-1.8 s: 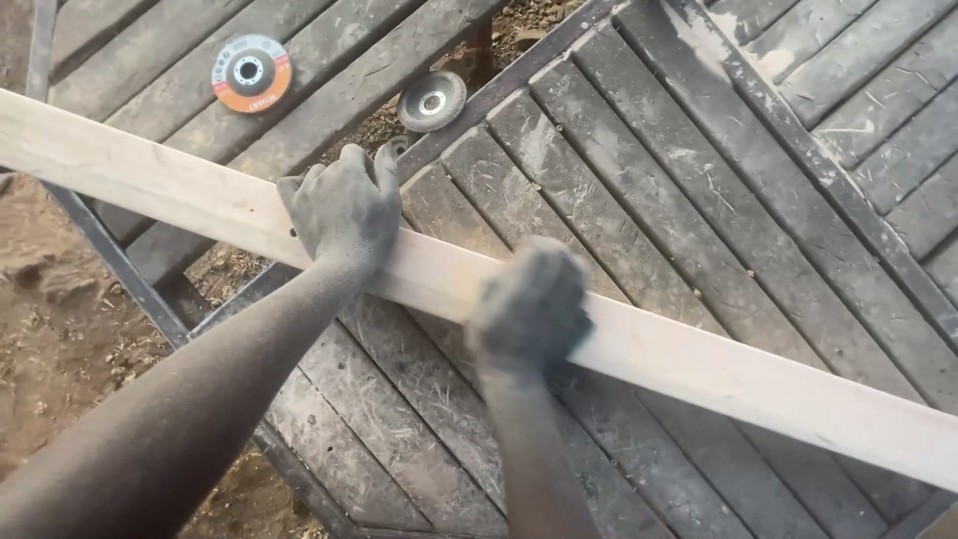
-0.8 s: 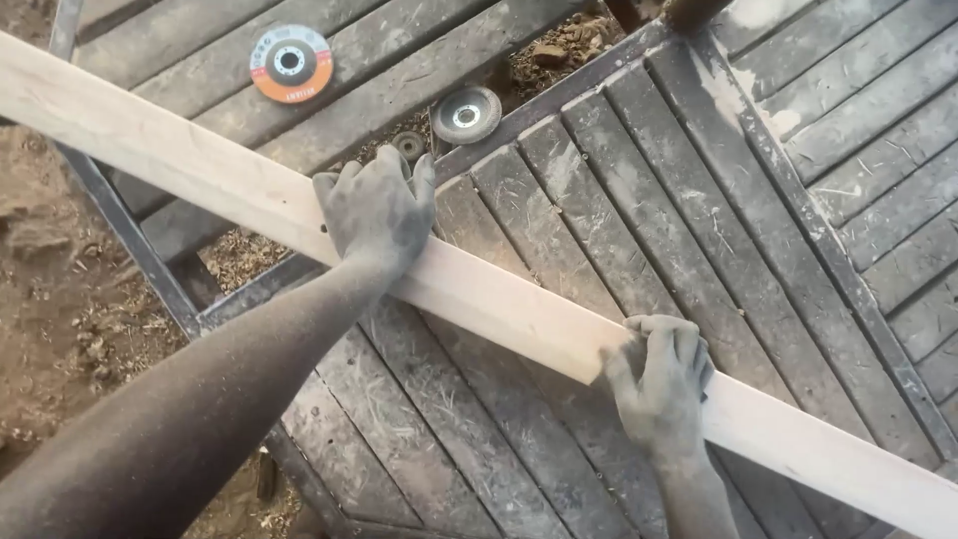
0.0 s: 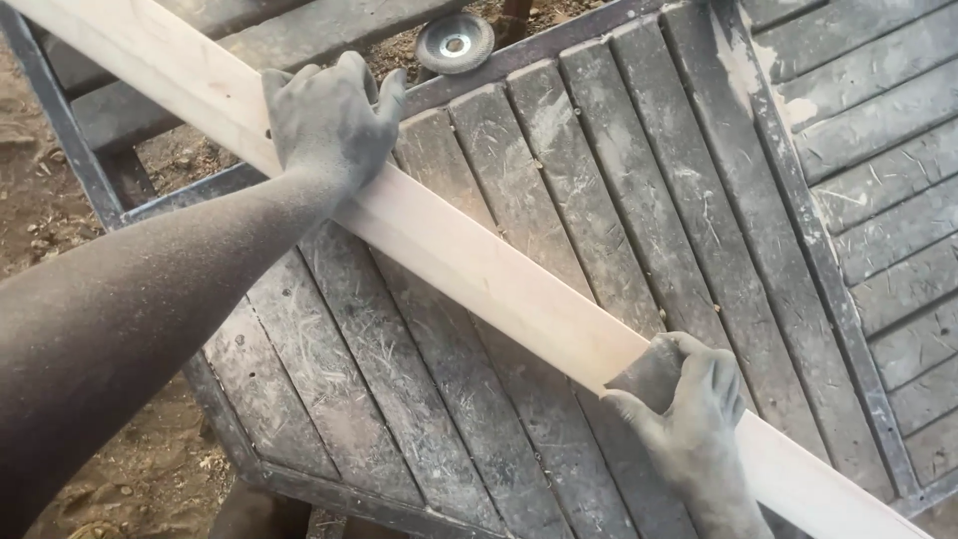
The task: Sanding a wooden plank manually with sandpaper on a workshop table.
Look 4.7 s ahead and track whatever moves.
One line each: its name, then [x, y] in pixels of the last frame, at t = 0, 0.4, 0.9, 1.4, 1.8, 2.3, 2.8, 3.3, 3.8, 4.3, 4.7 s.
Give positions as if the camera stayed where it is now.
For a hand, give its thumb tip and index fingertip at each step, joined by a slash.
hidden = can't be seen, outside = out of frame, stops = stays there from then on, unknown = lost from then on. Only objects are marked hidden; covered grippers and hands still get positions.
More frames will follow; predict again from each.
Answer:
long pale wooden plank: [599, 352] [598, 351] [601, 345] [600, 342] [599, 350] [582, 341] [579, 344] [569, 340] stops
folded dark sandpaper: [653, 377] [660, 357] [638, 339] [640, 328] [647, 357] [638, 335] [646, 354] [625, 323] [529, 271] [533, 290] [530, 281]
right hand: [607, 400]/[669, 340] [616, 361]/[672, 327] [598, 346]/[659, 319] [594, 335]/[659, 313] [603, 355]/[665, 341] [592, 332]/[662, 327] [609, 333]/[674, 347] [576, 318]/[648, 311] [478, 276]/[545, 248] [484, 289]/[560, 279] [488, 271]/[554, 274]

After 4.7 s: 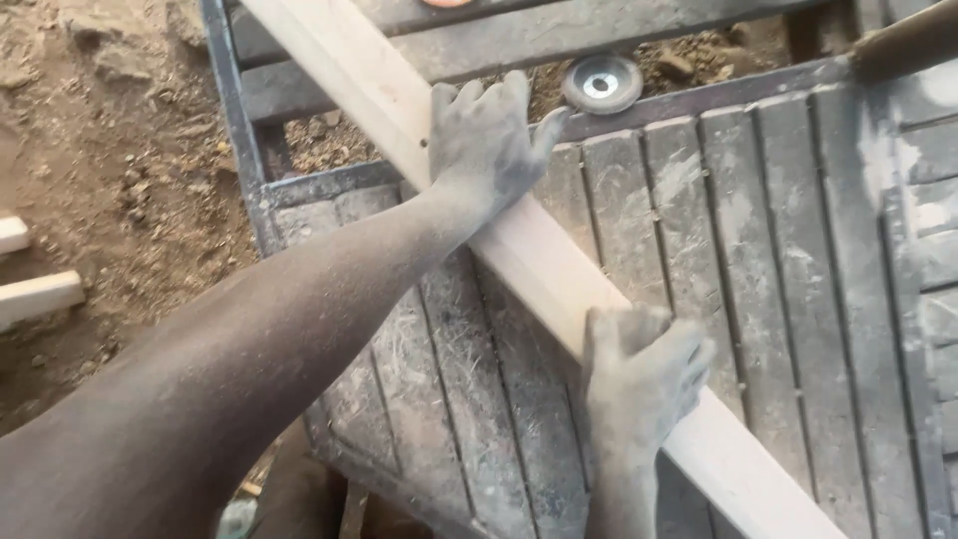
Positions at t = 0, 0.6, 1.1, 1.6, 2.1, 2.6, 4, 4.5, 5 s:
long pale wooden plank: [671, 404] [670, 403] [670, 407] [673, 408] [705, 426] [694, 429] [697, 437] [703, 424] [585, 269]
folded dark sandpaper: [636, 332] [625, 357] [663, 383] [649, 390] [632, 334] [697, 381] [688, 393] [672, 382] [444, 103]
left hand: [567, 107]/[520, 119] [564, 107]/[517, 119] [563, 110]/[515, 121] [565, 106]/[514, 120] [559, 110]/[517, 110] [558, 103]/[511, 112] [545, 96]/[506, 111] [554, 97]/[511, 109] outside
right hand: [598, 314]/[660, 330] [591, 333]/[651, 354] [614, 371]/[677, 373] [608, 372]/[671, 394] [593, 279]/[611, 290] [650, 319]/[689, 280] [646, 321]/[682, 265] [639, 273]/[691, 247] [523, 237]/[548, 207]

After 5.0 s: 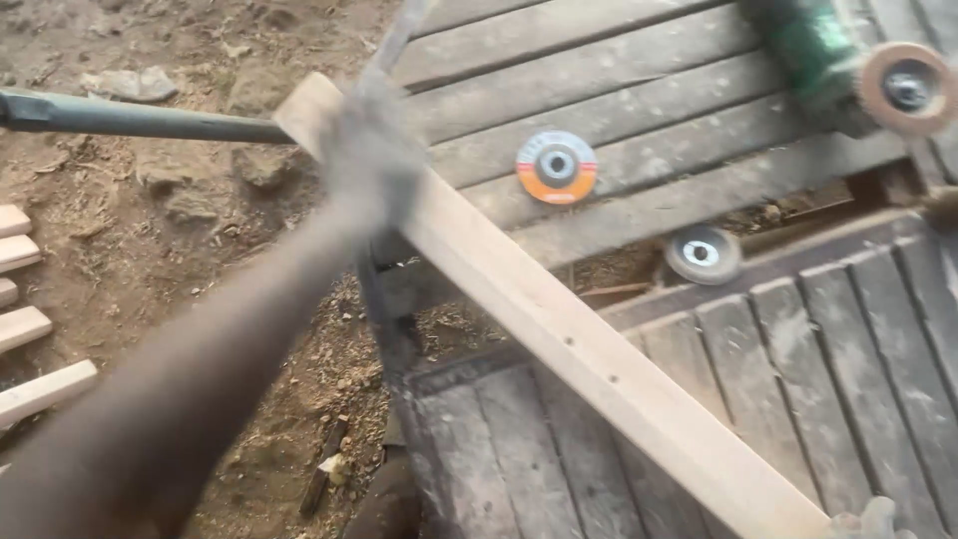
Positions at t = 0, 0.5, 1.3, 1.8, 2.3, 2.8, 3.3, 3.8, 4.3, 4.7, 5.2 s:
long pale wooden plank: [778, 506] [638, 403] outside outside [747, 496] outside outside outside outside outside outside
folded dark sandpaper: [587, 321] [385, 121] [535, 301] outside outside outside outside outside outside outside outside
left hand: [392, 127]/[391, 113] [232, 93]/[304, 54] [363, 122]/[342, 97] [417, 168]/[411, 113] [640, 309]/[624, 287] outside outside outside outside outside outside
right hand: [654, 418]/[672, 384] [286, 62]/[322, 22] [508, 224]/[533, 206] outside [830, 491]/[903, 475] outside outside outside outside outside outside

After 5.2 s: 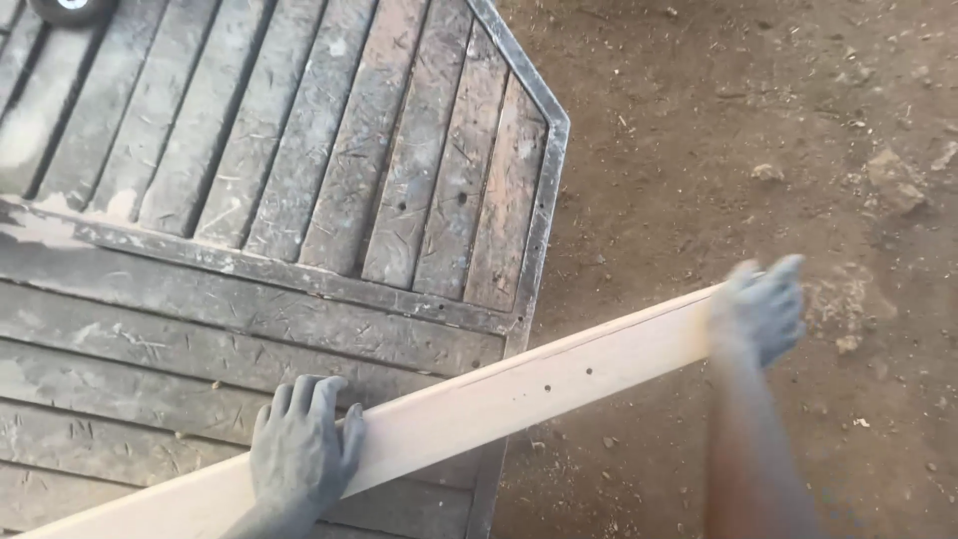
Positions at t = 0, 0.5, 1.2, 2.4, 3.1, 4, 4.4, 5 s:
long pale wooden plank: [177, 509] [177, 524] [164, 530] [238, 512] [225, 495] [227, 498] [238, 502] [251, 505]
folded dark sandpaper: [766, 317] [662, 320] [642, 359] [561, 422] [571, 410] [596, 405] [733, 335] [737, 344]
left hand: [359, 413]/[342, 388] [352, 414]/[340, 384] [355, 413]/[339, 377] [520, 360]/[476, 368] [518, 366]/[479, 368] [522, 365]/[483, 368] [523, 361]/[486, 364] [517, 363]/[484, 360]
right hand: [757, 265]/[801, 262] [606, 264]/[654, 229] [617, 312]/[652, 287] [595, 386]/[616, 414] [607, 378]/[613, 398] [642, 367]/[642, 386] [771, 305]/[772, 326] [788, 312]/[773, 323]

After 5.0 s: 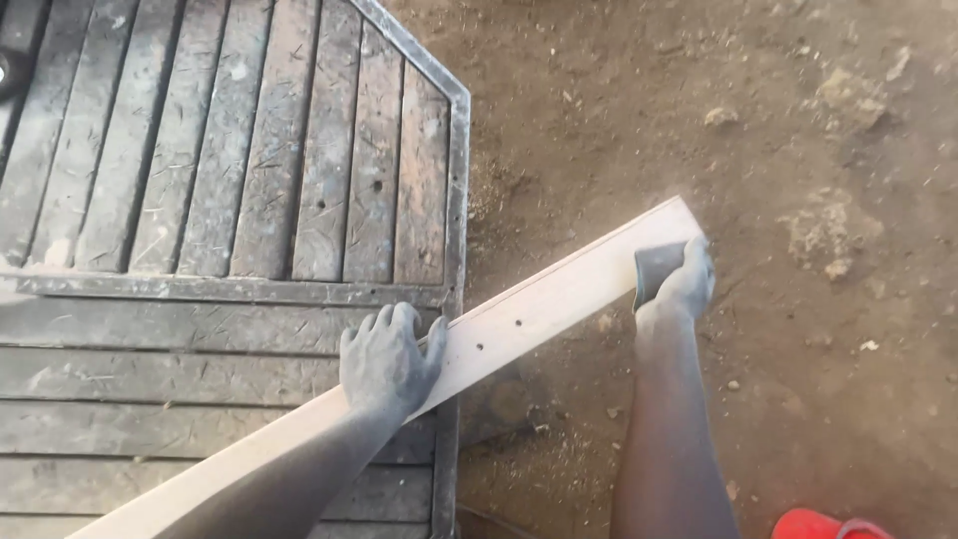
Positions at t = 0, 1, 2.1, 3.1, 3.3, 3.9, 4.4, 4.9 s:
long pale wooden plank: [180, 497] [174, 505] [173, 506] [190, 504] [194, 503] [176, 512] [169, 513] [168, 520]
folded dark sandpaper: [660, 271] [651, 281] [654, 290] [625, 301] [645, 274] [641, 285] [644, 279] [614, 286]
left hand: [442, 328]/[413, 332] [443, 330]/[414, 331] [442, 332]/[413, 330] [446, 329]/[416, 327] [446, 323]/[417, 333] [434, 317]/[416, 337] [431, 317]/[414, 336] [414, 334]/[411, 339]
right hand: [693, 226]/[692, 244] [683, 231]/[685, 246] [681, 245]/[681, 261] [641, 253]/[679, 283] [669, 236]/[705, 252] [609, 325]/[652, 240] [635, 306]/[648, 245] [602, 299]/[602, 268]

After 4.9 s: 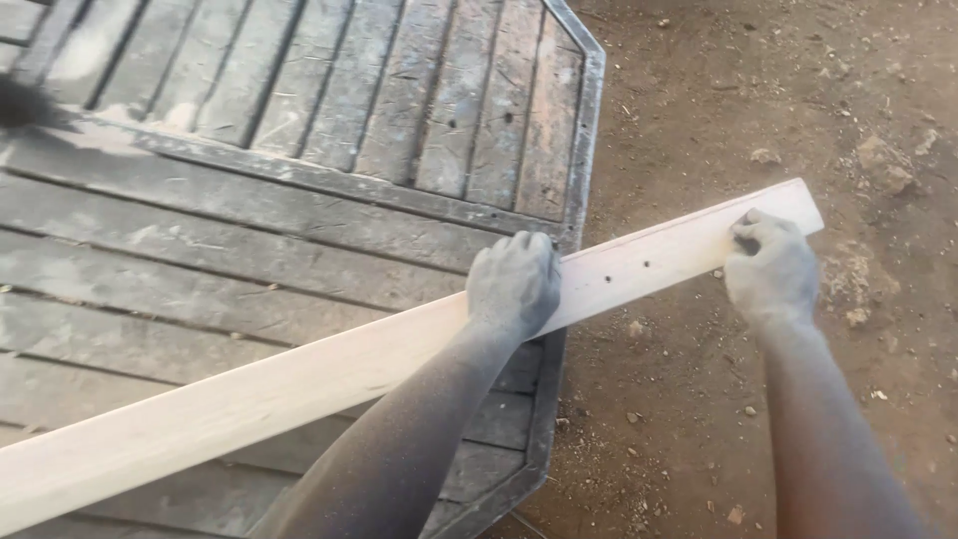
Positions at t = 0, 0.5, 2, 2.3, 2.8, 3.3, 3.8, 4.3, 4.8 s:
long pale wooden plank: [277, 392] [250, 399] [249, 401] [249, 403] [260, 402] [257, 397] [248, 400] [249, 395] [254, 395]
folded dark sandpaper: [750, 246] [536, 307] [605, 280] [633, 277] [635, 296] [615, 318] [633, 307] [643, 305] [639, 297]
left hand: [555, 253]/[542, 262] [430, 287]/[421, 295] [445, 289]/[430, 283] [446, 283]/[431, 283] [448, 284]/[434, 284] [451, 289]/[430, 284] [449, 288]/[430, 288] stops
right hand: [736, 255]/[735, 229] [534, 332]/[523, 284] [585, 281]/[595, 258] [613, 281]/[620, 275] [639, 306]/[649, 256] [616, 328]/[613, 295] [633, 307]/[639, 281] [640, 304]/[649, 286] [643, 281]/[647, 284]

